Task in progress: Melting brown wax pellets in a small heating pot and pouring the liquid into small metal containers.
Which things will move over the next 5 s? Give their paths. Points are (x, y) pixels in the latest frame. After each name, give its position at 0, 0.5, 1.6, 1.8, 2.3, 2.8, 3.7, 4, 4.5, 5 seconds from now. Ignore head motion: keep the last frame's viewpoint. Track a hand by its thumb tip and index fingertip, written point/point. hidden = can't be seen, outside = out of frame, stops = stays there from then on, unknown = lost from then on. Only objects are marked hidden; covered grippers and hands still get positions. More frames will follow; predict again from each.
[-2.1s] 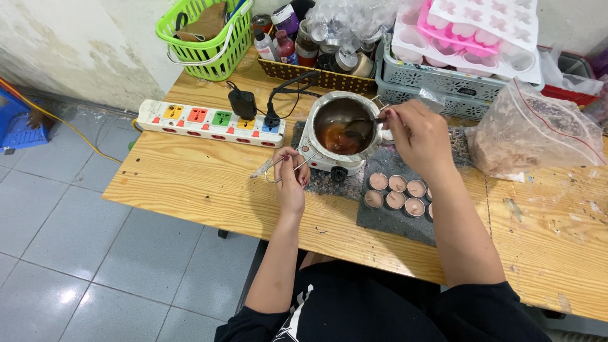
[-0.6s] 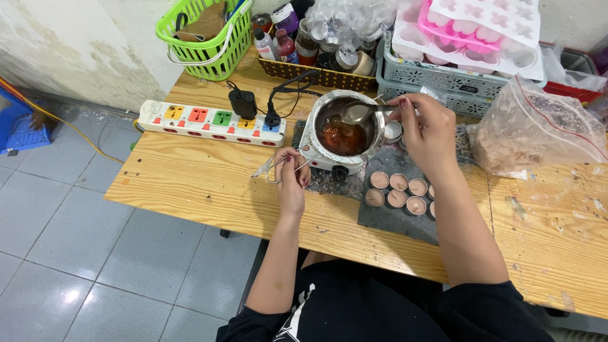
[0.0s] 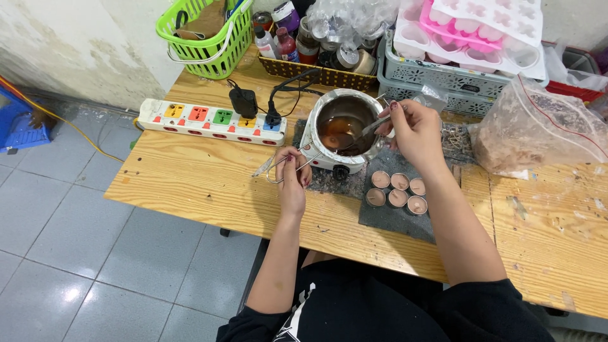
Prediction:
metal spoon: (369, 131) (365, 120) (365, 127) (362, 127) (369, 131) (371, 111) (367, 96) (367, 108) (372, 154) (360, 149)
metal tweezers: (457, 176) (457, 176) (457, 176) (457, 176) (457, 176) (457, 176) (457, 176) (457, 176) (457, 176) (463, 195)
left hand: (291, 156)/(299, 155) (291, 156)/(299, 155) (292, 155)/(300, 154) (292, 155)/(301, 154) (291, 152)/(301, 152) (284, 133)/(297, 134) (281, 129)/(295, 132) (281, 142)/(296, 143) (286, 156)/(300, 158) (287, 161)/(298, 159)
right hand: (393, 105)/(382, 116) (386, 107)/(380, 110) (383, 124)/(379, 123) (387, 123)/(383, 120) (392, 115)/(386, 119) (398, 109)/(393, 106) (394, 107)/(387, 97) (392, 119)/(392, 114) (390, 147)/(381, 148) (463, 179)/(468, 181)

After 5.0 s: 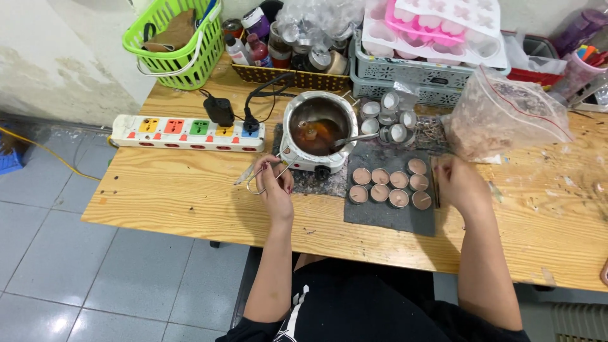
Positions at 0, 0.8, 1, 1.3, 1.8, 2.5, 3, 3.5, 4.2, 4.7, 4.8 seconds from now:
metal tweezers: (435, 182) (337, 131) (318, 132) (315, 131) (305, 131) (318, 127) (323, 132) (303, 135) (328, 124) (317, 130) (319, 128)
right hand: (439, 168)/(444, 169) (365, 131)/(360, 123) (349, 136)/(337, 125) (348, 137)/(336, 127) (337, 137)/(326, 126) (345, 129)/(339, 122) (346, 131)/(345, 126) (328, 138)/(327, 133) (359, 124)/(350, 118) (339, 132)/(331, 125) (339, 127)/(338, 120)

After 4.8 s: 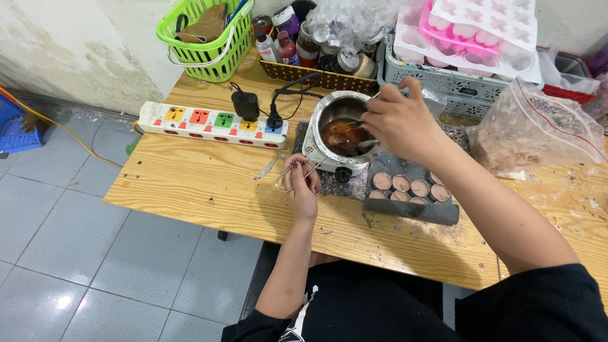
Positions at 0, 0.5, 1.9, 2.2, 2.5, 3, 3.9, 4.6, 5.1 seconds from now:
metal spoon: (366, 143) (366, 143) (366, 143) (366, 143) (366, 143) (366, 143) (366, 143) (419, 113) (420, 130)
metal tweezers: (354, 125) (349, 133) (381, 126) (379, 132) (385, 132) (411, 134) hidden (465, 196) (465, 196)
left hand: (297, 162)/(308, 161) (297, 162)/(308, 161) (300, 161)/(310, 161) (302, 158)/(313, 156) (304, 154)/(317, 153) (301, 156)/(313, 154) (301, 157)/(307, 155) (286, 145)/(296, 145) (289, 151)/(299, 150)
right hand: (367, 128)/(367, 120) (361, 138)/(367, 134) (385, 133)/(389, 123) (386, 136)/(393, 129) (394, 138)/(398, 131) (427, 142)/(427, 134) (403, 142)/(408, 119) (427, 120)/(416, 114) (431, 136)/(421, 129)

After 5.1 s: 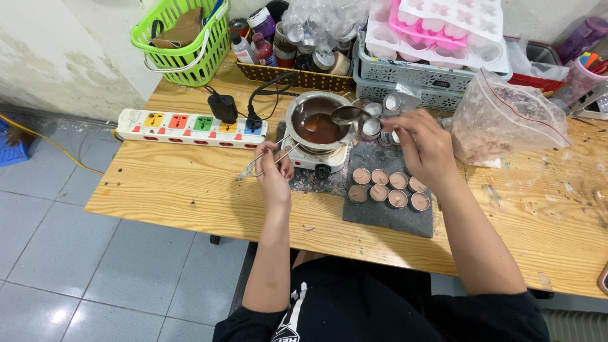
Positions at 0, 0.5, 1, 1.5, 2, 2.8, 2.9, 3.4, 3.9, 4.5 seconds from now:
metal spoon: (362, 116) (380, 126) (373, 133) (361, 112) (343, 132) (339, 109) (341, 104) (342, 132) (353, 105) (340, 131)
left hand: (267, 149)/(277, 147) (280, 162)/(291, 157) (289, 165)/(296, 161) (284, 165)/(295, 164) (271, 166)/(286, 165) stops
right hand: (398, 127)/(388, 120) (408, 155)/(402, 145) (396, 164)/(390, 152) (395, 136)/(385, 125) (357, 135)/(353, 130) (367, 118)/(358, 113) (370, 116)/(361, 111) (367, 122)/(357, 123) (392, 112)/(382, 109) (373, 120)/(363, 123)

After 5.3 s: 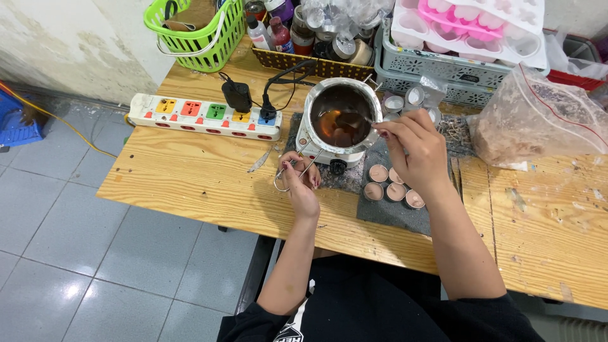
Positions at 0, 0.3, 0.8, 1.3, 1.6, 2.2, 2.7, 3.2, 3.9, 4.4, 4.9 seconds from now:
metal spoon: (362, 121) (361, 131) (366, 116) (367, 107) (352, 122) (361, 110) (370, 109) (358, 126) (374, 107) (380, 95) (366, 109)
left hand: (284, 162)/(301, 162) (285, 162)/(301, 162) (284, 162)/(300, 161) (286, 161)/(302, 161) (286, 161)/(302, 162) (288, 163)/(305, 163) (288, 163)/(304, 163) (288, 162)/(303, 161) (286, 150)/(303, 152) (280, 134)/(293, 137) (277, 140)/(290, 142)
right hand: (387, 130)/(379, 126) (391, 120)/(380, 120) (403, 114)/(393, 112) (392, 125)/(385, 119) (383, 132)/(374, 125) (386, 121)/(379, 117) (394, 124)/(388, 120) (395, 115)/(382, 117) (405, 113)/(397, 107) (419, 109)/(408, 105) (387, 108)/(381, 106)

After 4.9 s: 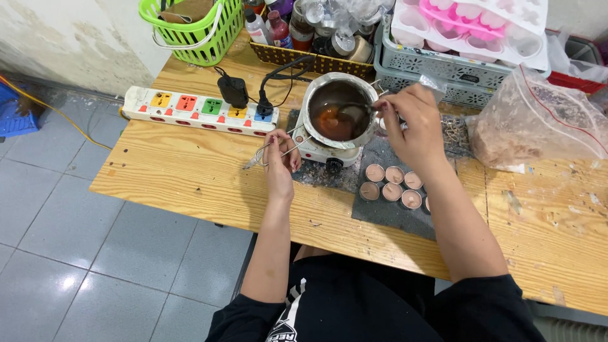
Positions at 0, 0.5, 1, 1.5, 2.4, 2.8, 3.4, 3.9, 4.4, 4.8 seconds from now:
metal spoon: (362, 107) (359, 115) (362, 106) (365, 95) (364, 106) (360, 109) (355, 105) (349, 105) (348, 105) (345, 110)
right hand: (383, 107)/(377, 105) (401, 92)/(389, 101) (398, 97)/(390, 99) (393, 107)/(389, 104) (383, 112)/(381, 109) (377, 115)/(377, 113) (374, 115)/(371, 111) (367, 118)/(364, 112) (366, 120)/(362, 115) (360, 123)/(358, 117)

